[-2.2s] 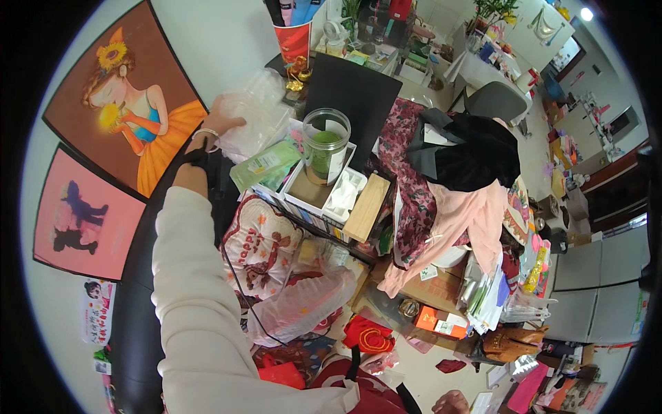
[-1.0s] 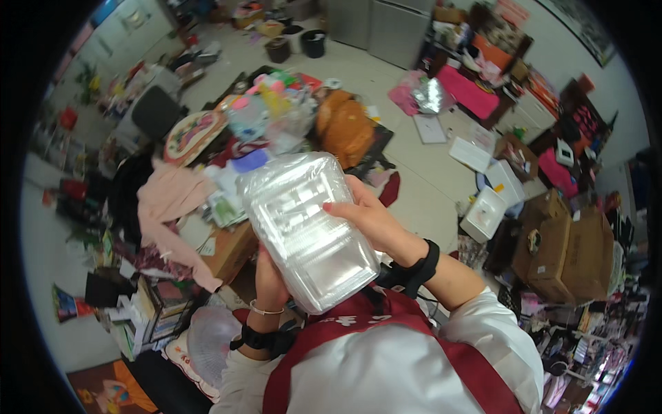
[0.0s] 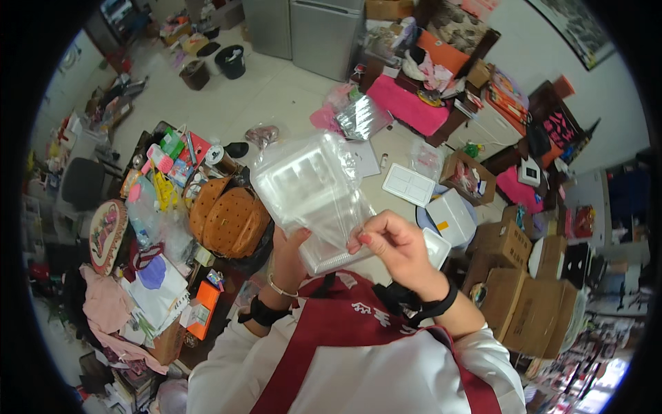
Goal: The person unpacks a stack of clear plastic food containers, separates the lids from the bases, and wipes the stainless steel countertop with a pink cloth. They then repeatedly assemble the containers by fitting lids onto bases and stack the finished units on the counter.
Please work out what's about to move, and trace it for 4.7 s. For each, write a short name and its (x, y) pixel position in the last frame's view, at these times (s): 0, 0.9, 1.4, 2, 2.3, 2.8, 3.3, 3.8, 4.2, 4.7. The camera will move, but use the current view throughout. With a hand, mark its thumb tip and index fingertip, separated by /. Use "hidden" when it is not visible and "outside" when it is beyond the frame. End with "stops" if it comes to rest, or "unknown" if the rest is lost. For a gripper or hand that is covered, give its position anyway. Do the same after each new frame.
stack of clear plastic containers: (312, 205) (260, 56) (226, 35) (206, 11) (182, 17) (151, 23) (128, 29) (123, 25) stops
clear plastic bag: (314, 199) (259, 55) (225, 35) (205, 11) (181, 18) (151, 23) (129, 28) (124, 24) stops
left hand: (308, 230)/(297, 204) (253, 89)/(259, 90) (223, 54)/(231, 56) (201, 25)/(207, 27) (180, 27)/(185, 29) (144, 29)/(148, 33) (129, 28)/(125, 29) (122, 25)/(122, 24) stops
right hand: (368, 234)/(365, 236) (288, 28)/(288, 23) (243, 8)/(245, 6) outside (182, 7)/(172, 12) (156, 14)/(150, 18) (133, 25)/(129, 29) (128, 20)/(126, 23) stops

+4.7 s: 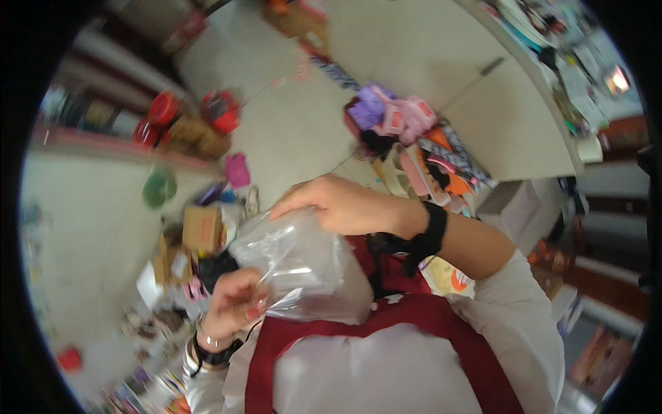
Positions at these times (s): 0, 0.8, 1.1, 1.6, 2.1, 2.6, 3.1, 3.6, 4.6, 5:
stack of clear plastic containers: (308, 269) (359, 266) (452, 364) (507, 396) (567, 355) (599, 313) (608, 281) (605, 303) (526, 394) (484, 376)
clear plastic bag: (298, 267) (359, 250) (459, 358) (511, 393) (568, 354) (600, 313) (608, 280) (606, 303) (523, 395) (481, 375)
left hand: (262, 304)/(255, 305) (327, 172)/(356, 177) (481, 303)/(482, 311) (525, 368)/(520, 375) (573, 339)/(573, 339) (601, 298)/(599, 299) (613, 277)/(610, 280) (605, 305)/(601, 308) (508, 401)/(507, 403) (463, 384)/(462, 372)
right hand: (315, 220)/(270, 220) (407, 245)/(397, 222) (479, 372)/(492, 364) (509, 406)/(521, 398) (572, 360)/(578, 355) (604, 327)/(607, 320) (625, 338)/(622, 342) (611, 313)/(608, 313) (538, 380)/(527, 403) (501, 364)/(487, 372)

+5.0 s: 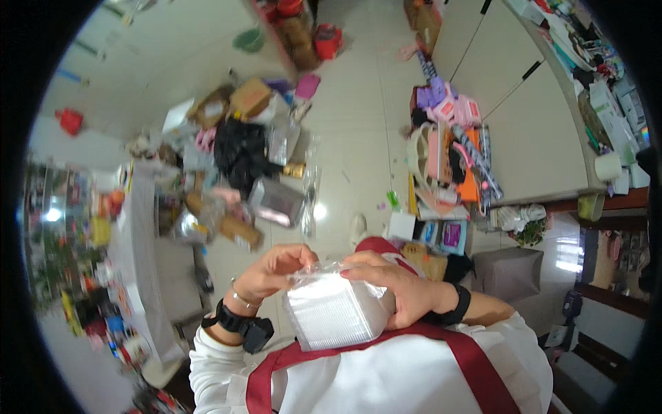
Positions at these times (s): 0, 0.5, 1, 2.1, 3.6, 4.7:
stack of clear plastic containers: (336, 308) (314, 19) outside outside outside outside
clear plastic bag: (333, 300) (314, 17) outside outside outside outside
left hand: (300, 290)/(315, 270) (302, 13)/(299, 18) outside outside outside outside
right hand: (375, 328)/(339, 279) (339, 20)/(325, 2) outside outside outside outside

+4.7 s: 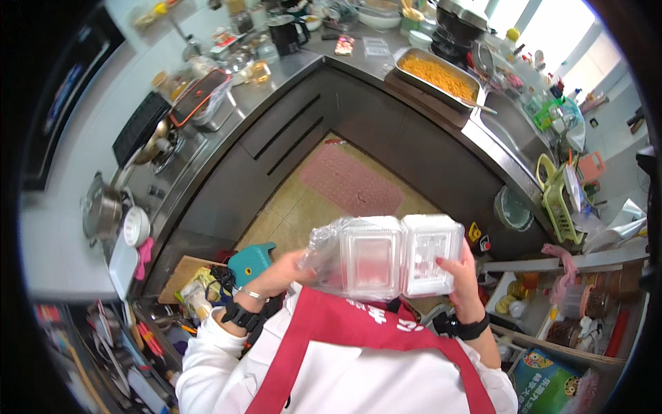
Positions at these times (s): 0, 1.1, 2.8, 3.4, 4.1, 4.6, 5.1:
stack of clear plastic containers: (401, 257) (437, 94) (485, 112) (362, 46) (366, 51) stops
clear plastic bag: (329, 255) (387, 42) hidden hidden hidden hidden hidden
smartphone with lit screen: (344, 46) (344, 46) (344, 46) (344, 46) (342, 28) (345, 13) (334, 6)
left hand: (305, 267)/(314, 263) (381, 34)/(389, 35) (468, 70)/(473, 86) (334, 30)/(349, 38) (338, 54)/(324, 51) (346, 52)/(327, 40) (328, 51)/(309, 42)
right hand: (438, 261)/(445, 230) (464, 96)/(466, 96) (508, 129)/(505, 127) (388, 43)/(392, 48) (392, 45)/(396, 50) (397, 39)/(398, 45) (386, 37)/(386, 44)

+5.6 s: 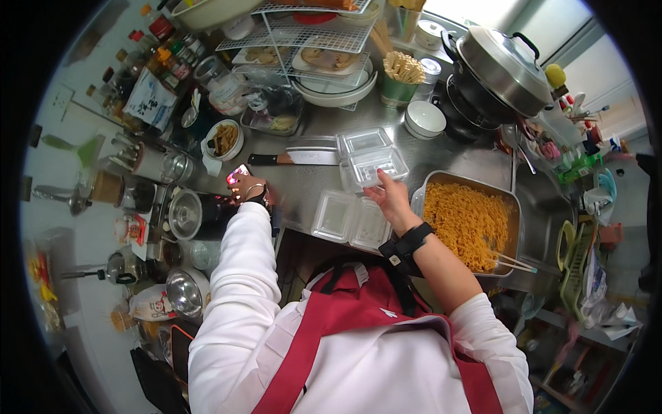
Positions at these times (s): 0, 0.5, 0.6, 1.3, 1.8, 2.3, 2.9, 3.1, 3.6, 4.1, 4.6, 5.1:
stack of clear plastic containers: (352, 220) (352, 220) (352, 220) (352, 220) (352, 220) (352, 220) (333, 214) (308, 196) (279, 201) (151, 221) (317, 63) (320, 35)
clear plastic clamshell container: (372, 158) (375, 158) (375, 157) (375, 157) (380, 165) (390, 159) (383, 154) (382, 165) (385, 159) (342, 176) (378, 191) (387, 189)
black-handled kitchen knife: (300, 154) (304, 151) (305, 147) (293, 86) (326, 62) (326, 63) (318, 70) stops
left hand: (249, 180)/(227, 176) (277, 160)/(277, 154) (276, 162)/(277, 152) (267, 127)/(254, 118) (315, 72)/(309, 74) (325, 96)/(316, 83) (304, 218)/(304, 224) (285, 218)/(288, 218) (263, 233)/(269, 223) (157, 268)/(162, 254) (267, 76)/(275, 76) (279, 37)/(285, 57)
right hand: (379, 170)/(377, 173) (382, 173)/(380, 176) (385, 173)/(382, 175) (384, 174)/(382, 175) (387, 187)/(385, 184) (396, 184)/(393, 178) (401, 185)/(393, 180) (402, 195)/(393, 190) (408, 192)/(399, 185) (372, 200)/(363, 197) (401, 222)/(393, 215) (410, 223)/(405, 210)

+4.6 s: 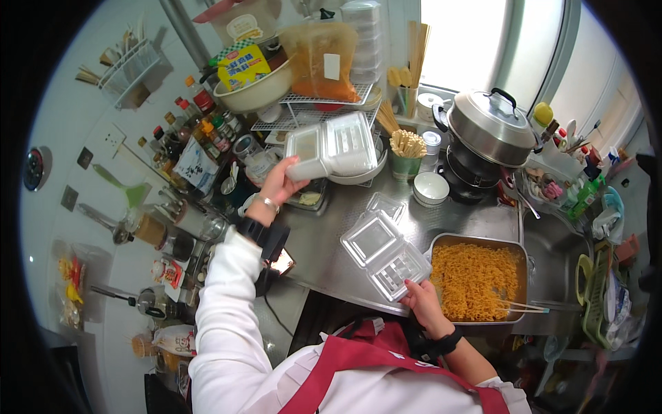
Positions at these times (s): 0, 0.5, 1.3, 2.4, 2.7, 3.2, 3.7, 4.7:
stack of clear plastic containers: (331, 148) (334, 119) (335, 114) stops
clear plastic clamshell container: (386, 255) (393, 252) (408, 266) (363, 261) (359, 252) (344, 245) stops
clear plastic clamshell container: (384, 208) (384, 208) (370, 226) (361, 263) hidden hidden hidden hidden
rectangular pan of noodles: (478, 279) (478, 279) (478, 279) (478, 279) (478, 279) (477, 284) (482, 298) (554, 308)
left hand: (292, 158)/(300, 158) (301, 122)/(308, 139) (350, 241)/(347, 241) (356, 283)/(345, 271) (366, 284)/(365, 275) (399, 285)/(398, 281) (381, 298)/(383, 296) (499, 302)/(495, 297)
right hand: (407, 281)/(401, 275) (415, 280)/(412, 270) (433, 289)/(426, 283) (373, 294)/(377, 290) (391, 313)/(389, 310) (508, 328)/(498, 330) (508, 327)/(497, 335) (557, 348)/(547, 349)

